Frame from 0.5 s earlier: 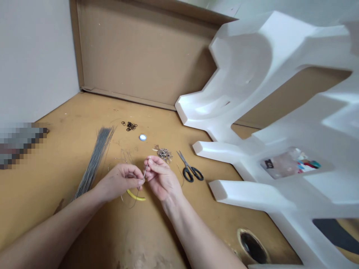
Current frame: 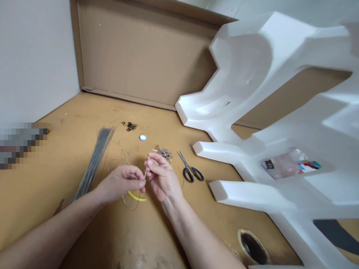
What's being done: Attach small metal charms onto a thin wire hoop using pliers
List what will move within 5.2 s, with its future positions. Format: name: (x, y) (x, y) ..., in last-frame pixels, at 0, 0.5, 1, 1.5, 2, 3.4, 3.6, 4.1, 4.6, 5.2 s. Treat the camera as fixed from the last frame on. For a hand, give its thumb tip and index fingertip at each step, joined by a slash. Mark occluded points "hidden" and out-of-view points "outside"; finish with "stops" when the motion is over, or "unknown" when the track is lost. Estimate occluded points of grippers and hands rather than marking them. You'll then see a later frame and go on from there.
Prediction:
left hand: (144, 183)/(142, 184) (145, 183)/(143, 184) (148, 183)/(143, 185) (146, 182)/(142, 184) (145, 180)/(141, 182) (142, 176)/(139, 179) (142, 177)/(140, 179) (143, 176)/(141, 178) stops
right hand: (147, 161)/(150, 154) (147, 161)/(150, 156) (147, 160)/(150, 157) (149, 159)/(150, 155) (145, 162)/(145, 158) (143, 164)/(148, 163) stops

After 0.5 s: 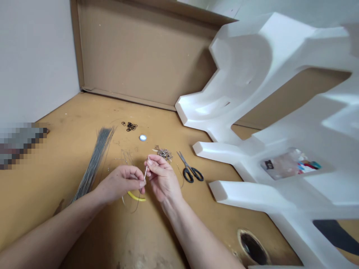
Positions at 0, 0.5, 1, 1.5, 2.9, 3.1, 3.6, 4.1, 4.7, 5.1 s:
left hand: (145, 183)/(143, 185) (148, 183)/(143, 185) (146, 182)/(142, 184) (145, 180)/(141, 183) (142, 177)/(139, 179) stops
right hand: (146, 161)/(150, 156) (147, 160)/(150, 157) (149, 159)/(150, 155) (145, 162)/(144, 158) (143, 164)/(148, 163) (143, 164)/(148, 163) stops

